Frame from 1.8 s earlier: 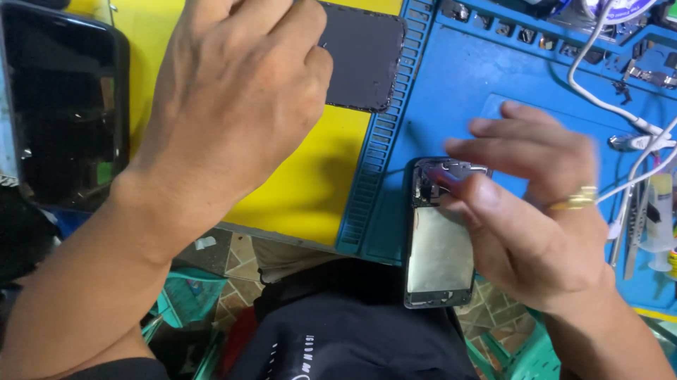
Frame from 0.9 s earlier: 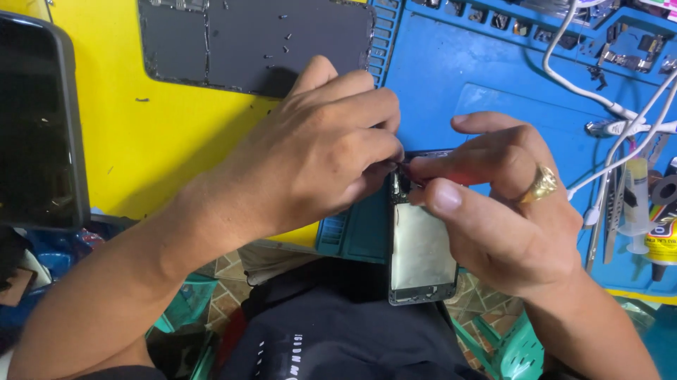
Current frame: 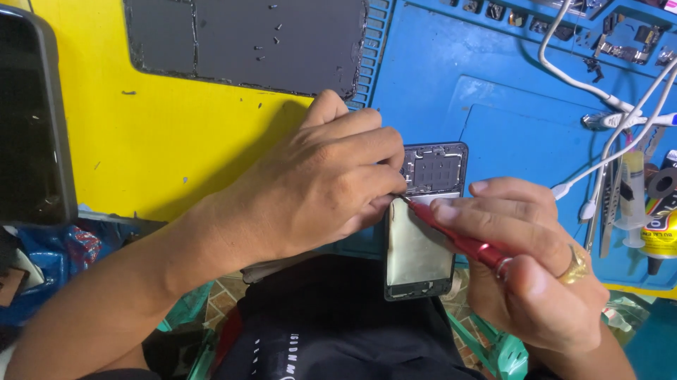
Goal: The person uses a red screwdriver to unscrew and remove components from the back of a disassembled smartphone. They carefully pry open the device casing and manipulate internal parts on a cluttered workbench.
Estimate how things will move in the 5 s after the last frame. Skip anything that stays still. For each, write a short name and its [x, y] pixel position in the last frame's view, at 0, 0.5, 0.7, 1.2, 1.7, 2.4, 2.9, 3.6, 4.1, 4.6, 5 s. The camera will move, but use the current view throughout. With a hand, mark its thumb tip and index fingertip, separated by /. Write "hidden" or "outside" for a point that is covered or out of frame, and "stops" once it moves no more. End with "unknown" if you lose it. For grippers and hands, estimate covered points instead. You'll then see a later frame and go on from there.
red screwdriver: [465, 242] [455, 251] [444, 249] [440, 234] [435, 230] [433, 233] [432, 233] [453, 231] [632, 189] [634, 190] [620, 190]
opened black smartphone: [424, 222] [421, 222] [420, 222] [416, 222] [418, 224] [413, 230] [414, 232] [433, 244] [432, 223] [491, 245] [420, 221]
left hand: [397, 192]/[376, 197] [387, 187]/[366, 203] [379, 179]/[367, 200] [389, 189]/[380, 186] [386, 183]/[393, 182] [386, 178]/[372, 190] [386, 181]/[378, 190] [383, 180]/[389, 187] [422, 270]/[464, 232] [471, 211]/[464, 203] [369, 222]/[389, 191]
right hand: [507, 270]/[503, 255] [472, 276]/[464, 263] [451, 274]/[444, 266] [437, 240]/[445, 243] [426, 226]/[448, 236] [440, 237]/[434, 247] [417, 228]/[431, 243] [413, 227]/[435, 231] [625, 182]/outside [631, 183]/outside [622, 173]/[619, 170]

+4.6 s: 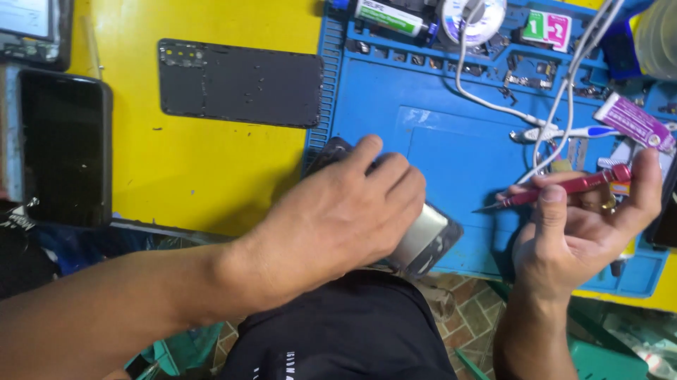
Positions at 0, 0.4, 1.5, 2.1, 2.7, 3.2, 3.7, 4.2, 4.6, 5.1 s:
red screwdriver: [561, 189] [549, 189] [528, 184] [503, 177] [517, 187] [526, 192] [526, 199] [490, 213] [482, 214] [496, 204]
opened black smartphone: [397, 211] [366, 205] [365, 211] stops
left hand: [400, 198]/[400, 196] [334, 220]/[343, 190] [243, 88]/[239, 86] [397, 142]/[374, 140] [418, 156]/[420, 156] [437, 166]/[430, 165] [441, 154]/[438, 166] [423, 173]/[422, 183] [409, 174]/[418, 183] [417, 184]/[423, 176]
right hand: [557, 183]/[651, 162] [545, 174]/[547, 173] [514, 189]/[575, 169] [497, 190]/[558, 166] [500, 197]/[587, 183] [507, 195]/[605, 181] [514, 202]/[608, 189] [525, 224]/[475, 189] [501, 228]/[467, 190] [494, 214]/[551, 193]

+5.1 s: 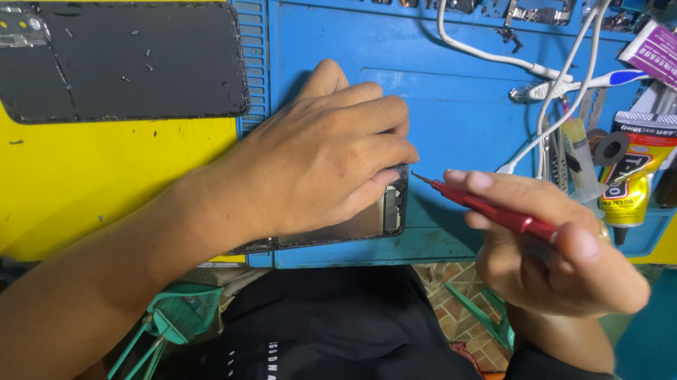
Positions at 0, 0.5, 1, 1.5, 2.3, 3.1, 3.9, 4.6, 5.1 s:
red screwdriver: [499, 214] [596, 225] [520, 243] [467, 288] [438, 256] [601, 310] [608, 258] [648, 157] [608, 235]
left hand: [396, 178]/[402, 169] [430, 194]/[419, 195] [455, 237]/[460, 225] [441, 231]/[448, 223] [401, 176]/[394, 178] [383, 132]/[356, 176] [415, 189]/[425, 177] [403, 141]/[409, 143] [428, 183]/[433, 185]
right hand: [493, 214]/[585, 222] [564, 218]/outside [455, 214]/[462, 195] [462, 278]/[464, 214] [463, 226]/[450, 183] [643, 330]/[543, 290] [518, 259]/outside [595, 165]/outside [531, 222]/outside

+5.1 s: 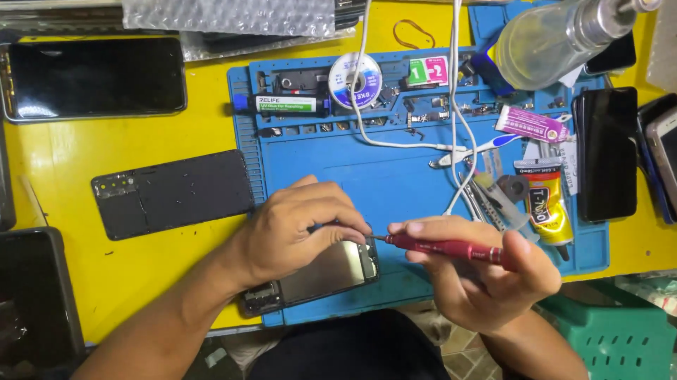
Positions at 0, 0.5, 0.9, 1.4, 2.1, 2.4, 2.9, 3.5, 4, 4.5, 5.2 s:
red screwdriver: [450, 248] [449, 256] [414, 241] [411, 257] [393, 246] [381, 241] [388, 241] [387, 237] [388, 237] [383, 249] [376, 247]
left hand: [363, 237]/[367, 237] [368, 228]/[370, 227] [356, 229]/[373, 226] [348, 226]/[357, 236] [347, 227]/[368, 231] [343, 214]/[353, 213] [159, 197]/[153, 192] [228, 195]/[212, 192] [348, 233]/[343, 233] [354, 228]/[347, 233] [350, 237]/[350, 236]
right hand: [429, 250]/[510, 245] [500, 258]/[419, 237] [415, 244]/[433, 239] [410, 270]/[385, 236] [387, 251]/[389, 250] [400, 254]/[389, 246] [407, 245]/[389, 231] [378, 245]/[396, 233] [377, 245]/[397, 232] [387, 249]/[392, 243] [388, 250]/[381, 245]

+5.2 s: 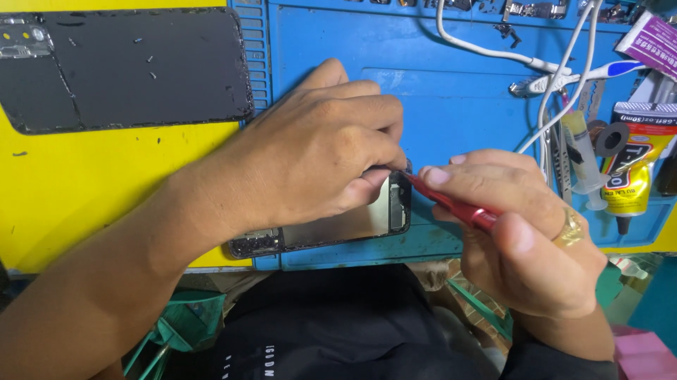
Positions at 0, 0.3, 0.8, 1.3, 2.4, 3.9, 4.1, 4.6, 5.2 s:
red screwdriver: [460, 208] [452, 218] [452, 211] [448, 206] [452, 197] [450, 191] [458, 196] [464, 214] [457, 213]
opened black smartphone: [323, 216] [321, 217] [318, 216] [318, 217] [315, 217] [313, 209] [313, 209] [320, 209] [316, 201]
left hand: [388, 178]/[389, 177] [382, 175]/[395, 173] [380, 172]/[392, 174] [379, 171]/[388, 173] [380, 168]/[382, 173] [325, 74]/[326, 80] [369, 171]/[354, 159] [379, 171]/[346, 175] [378, 159]/[340, 177]
right hand: [461, 209]/[499, 215] [464, 231]/[477, 238] [451, 210]/[483, 220] [423, 195]/[464, 215] [457, 197]/[505, 202] [426, 198]/[497, 193] [460, 208]/[504, 211] [470, 203]/[521, 239] [458, 237]/[484, 238]

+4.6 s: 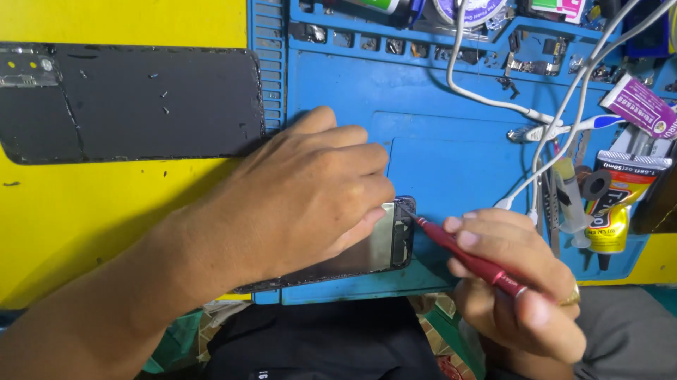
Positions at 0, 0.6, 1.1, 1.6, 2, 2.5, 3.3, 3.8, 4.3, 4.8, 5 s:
red screwdriver: [471, 262] [465, 262] [468, 252] [462, 265] [463, 261] [520, 244] [473, 256] [461, 263] [485, 288] [608, 287] [590, 280]
opened black smartphone: [328, 249] [326, 243] [324, 243] [321, 244] [321, 242] [333, 240] [334, 238] [332, 241] [352, 262] [368, 261] [368, 261]
left hand: [384, 210]/[352, 213] [384, 199]/[346, 215] [376, 205]/[340, 219] [363, 196]/[333, 226] [351, 189]/[328, 226] [376, 194]/[327, 222] [371, 197]/[326, 220] [365, 195]/[327, 222] [377, 211]/[364, 234] [384, 201]/[366, 211] [419, 191]/[386, 188]
right hand: [471, 246]/[533, 300] [463, 282]/[497, 295] [431, 261]/[461, 243] [417, 270]/[454, 255] [484, 293]/[446, 243] [507, 248]/[597, 248] [429, 262]/[458, 230] [409, 266]/[449, 237] [441, 304]/[464, 299] [589, 290]/outside [560, 274]/[666, 284]

